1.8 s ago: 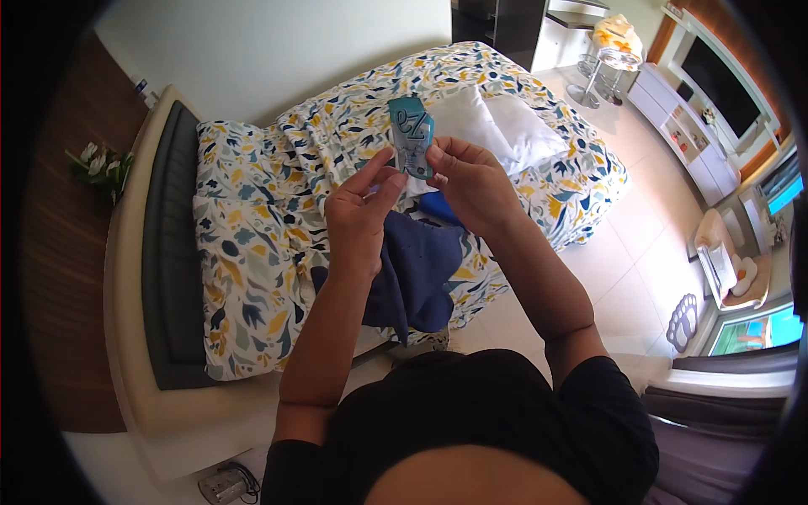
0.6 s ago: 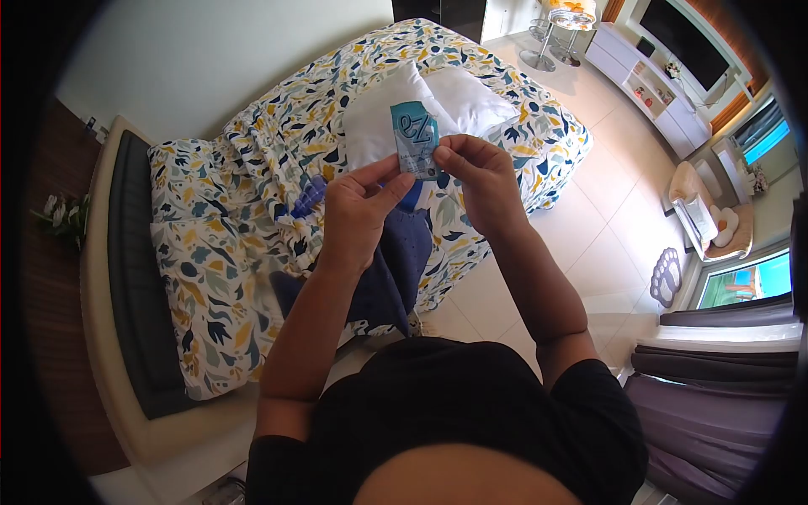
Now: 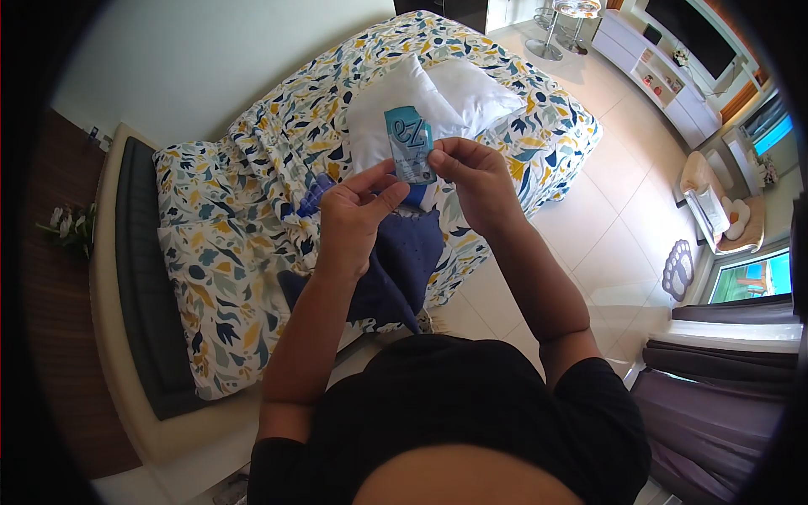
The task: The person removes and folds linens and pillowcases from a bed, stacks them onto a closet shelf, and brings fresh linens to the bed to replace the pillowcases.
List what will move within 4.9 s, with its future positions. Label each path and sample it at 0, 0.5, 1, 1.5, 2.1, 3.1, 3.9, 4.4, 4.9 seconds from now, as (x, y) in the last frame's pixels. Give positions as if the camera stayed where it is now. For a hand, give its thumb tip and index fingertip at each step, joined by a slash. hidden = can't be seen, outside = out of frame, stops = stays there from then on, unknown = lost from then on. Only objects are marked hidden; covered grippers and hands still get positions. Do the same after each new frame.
teal sachet: (410, 145) (410, 151) (407, 155) (390, 163) (140, 314) hidden hidden hidden hidden
navy pillowcase: (404, 263) (404, 263) (404, 263) (404, 263) (404, 263) (394, 336) (309, 196) (373, 274) (337, 251)
left hand: (405, 188)/(394, 161) (407, 195)/(392, 161) (403, 197)/(388, 164) (385, 205)/(368, 172) (276, 347)/(263, 332) (302, 353)/(298, 328) (208, 298)/(208, 281) (328, 347)/(329, 335) (311, 287)/(303, 286)
right hand: (437, 156)/(429, 155) (435, 158)/(428, 159) (434, 164)/(428, 162) (419, 171)/(411, 169) (145, 310)/(147, 304) (336, 354)/(321, 344) (406, 137)/(385, 132) (449, 248)/(436, 247) (347, 213)/(343, 202)

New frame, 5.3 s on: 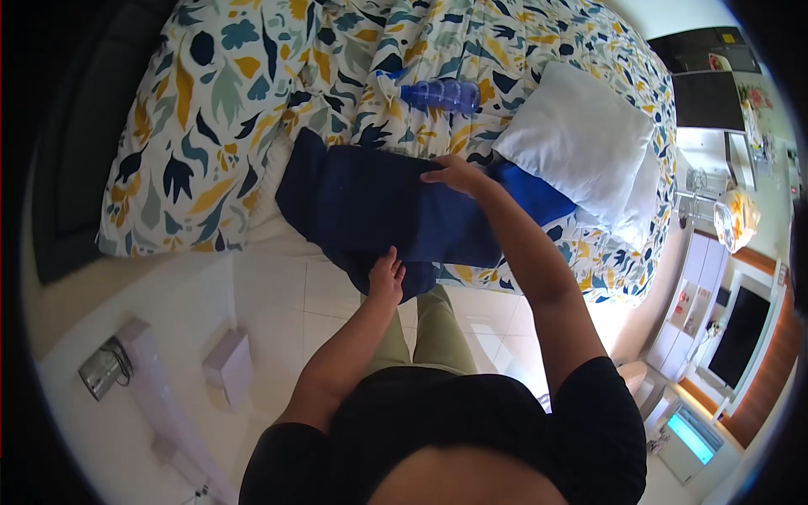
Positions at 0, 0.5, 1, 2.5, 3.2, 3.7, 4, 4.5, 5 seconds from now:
navy pillowcase: (407, 206) (446, 121) (450, 166) (450, 166) (450, 166) (450, 166) (450, 166) (450, 166) (451, 207)
navy pillowcase: (347, 259) (347, 259) (343, 250) (560, 200) (468, 238) (472, 238) (525, 245) (592, 177) (469, 201)
left hand: (390, 247)/(391, 252) (390, 185)/(391, 193) (330, 247)/(305, 249) (314, 196)/(273, 157) (353, 203)/(336, 173) (446, 215)/(460, 192) (451, 206)/(454, 187) (426, 182)/(404, 146) (416, 218)/(388, 204)
right hand: (423, 177)/(429, 165) (527, 158)/(517, 155) (378, 213)/(375, 195) (575, 228)/(567, 229) (516, 255)/(512, 254) (440, 272)/(432, 268) (498, 283)/(488, 268) (555, 201)/(549, 207) (485, 218)/(491, 221)

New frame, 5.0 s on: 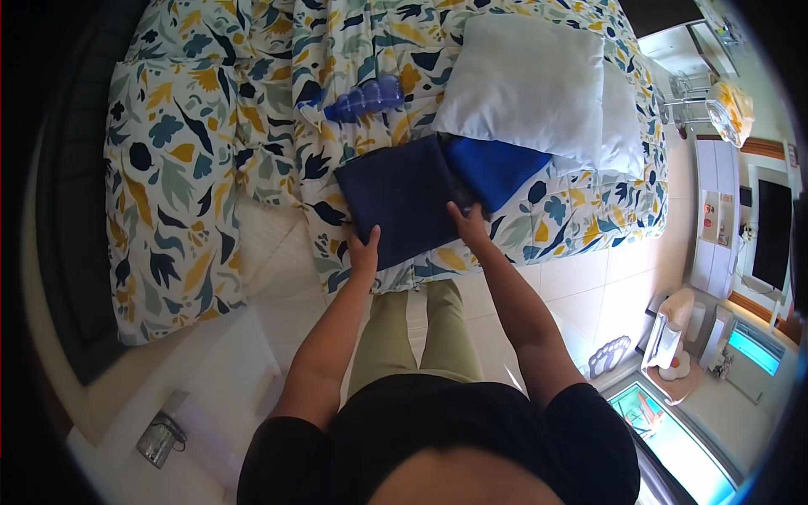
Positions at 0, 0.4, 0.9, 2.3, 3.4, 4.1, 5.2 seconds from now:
navy pillowcase: (408, 206) (419, 239) (385, 260) (582, 303) (711, 303) (733, 148) hidden
navy pillowcase: (401, 199) (419, 233) (367, 250) (557, 290) (699, 305) (724, 146) hidden
folded blue and grey pillowcases: (496, 168) (496, 168) (500, 194) (638, 348) (735, 307) (771, 165) hidden
left hand: (379, 228)/(353, 223) (394, 258)/(400, 258) (373, 270)/(385, 252) (576, 314)/(569, 315) (722, 223)/(715, 218) (725, 126)/(716, 121) unknown
right hand: (450, 203)/(461, 202) (483, 227)/(473, 246) (475, 213)/(471, 210) (593, 318)/(583, 310) (713, 309)/(709, 311) (743, 157)/(738, 155) unknown

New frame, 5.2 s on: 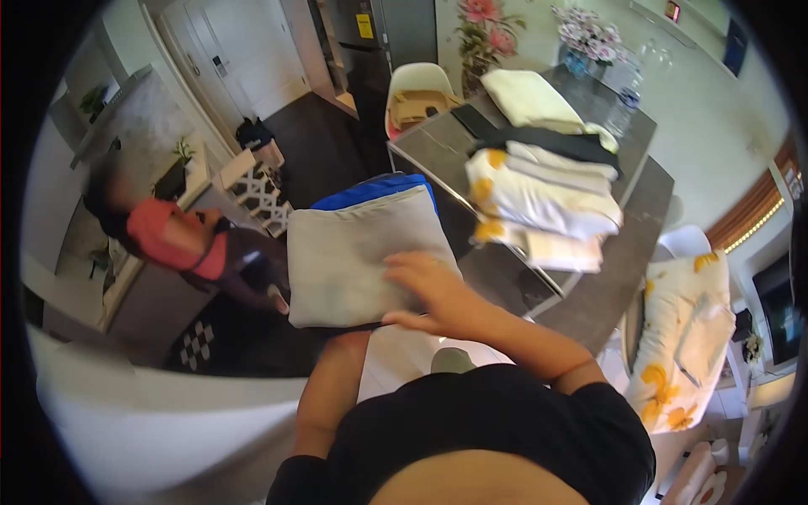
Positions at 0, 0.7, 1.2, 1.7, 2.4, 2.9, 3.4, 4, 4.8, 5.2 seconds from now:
navy pillowcase: hidden hidden hidden hidden (299, 12) outside outside stops
navy pillowcase: hidden hidden hidden hidden (298, 14) outside outside stops
folded blue and grey pillowcases: (369, 256) (281, 127) (284, 91) (282, 67) (306, 3) outside outside outside outside outside
left hand: (346, 257)/(370, 245) (265, 125)/(278, 124) (266, 84)/(276, 84) (262, 68)/(269, 68) (292, 3)/(297, 2) outside outside outside outside (316, 1)/outside
right hand: (399, 313)/(397, 270) (296, 109)/(298, 112) (293, 79)/(296, 88) (290, 52)/(298, 55) outside outside outside outside outside outside

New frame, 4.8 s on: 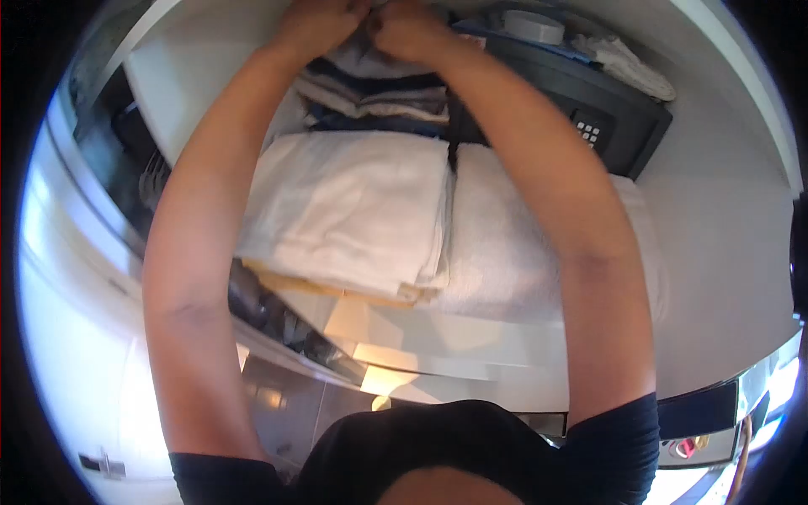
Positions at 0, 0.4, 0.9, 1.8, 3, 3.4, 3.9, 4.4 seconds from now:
left hand: (359, 13)/(360, 5) (313, 328)/(262, 303) (299, 293)/(303, 282) (332, 288)/(316, 223) (327, 412)/(320, 381) outside/(541, 490) outside/(625, 501) (696, 503)/(700, 497)
right hand: (371, 42)/(380, 36) (379, 216)/(386, 151) (312, 250)/(317, 206) (525, 239)/(549, 186) (597, 498)/(591, 496) outside outside outside

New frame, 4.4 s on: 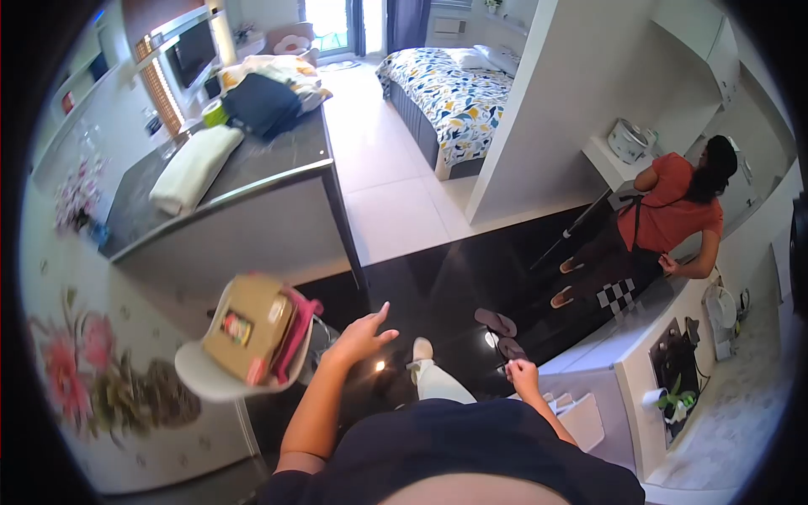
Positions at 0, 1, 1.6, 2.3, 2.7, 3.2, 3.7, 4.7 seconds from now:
folded white pillowcases: hidden (263, 67) (263, 67) (263, 67) (263, 67) (274, 53) (371, 31) (395, 12)
left hand: (395, 335)/(384, 304) (404, 56)/(402, 53) (374, 46)/(366, 49) (319, 48)/(310, 50) (290, 45)/(282, 45) (294, 47)/(286, 51) (360, 35)/(361, 37) (388, 15)/(393, 15)
right hand: (508, 361)/(506, 369) (456, 155)/(457, 160) (428, 83)/(427, 85) (379, 73)/(380, 74) (331, 63)/(333, 65) (283, 50)/(280, 53) (367, 25)/(368, 27) (391, 13)/(395, 18)

